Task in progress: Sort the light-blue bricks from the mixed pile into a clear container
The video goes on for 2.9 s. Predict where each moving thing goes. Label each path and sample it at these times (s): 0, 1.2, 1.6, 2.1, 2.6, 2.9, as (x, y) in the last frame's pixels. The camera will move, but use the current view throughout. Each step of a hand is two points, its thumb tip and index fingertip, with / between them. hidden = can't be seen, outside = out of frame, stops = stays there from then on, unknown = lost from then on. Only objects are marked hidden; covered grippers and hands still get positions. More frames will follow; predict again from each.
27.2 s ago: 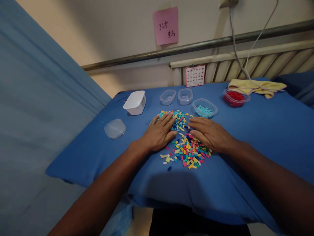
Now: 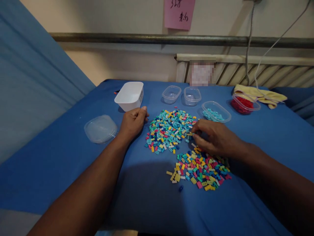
small light-blue brick: (192, 134) (206, 117) hidden hidden hidden hidden
right hand: (195, 137)/(193, 136) (206, 118)/(207, 115) (215, 112)/(212, 109) (197, 137)/(190, 138) (203, 129)/(193, 129) (207, 130)/(194, 130)

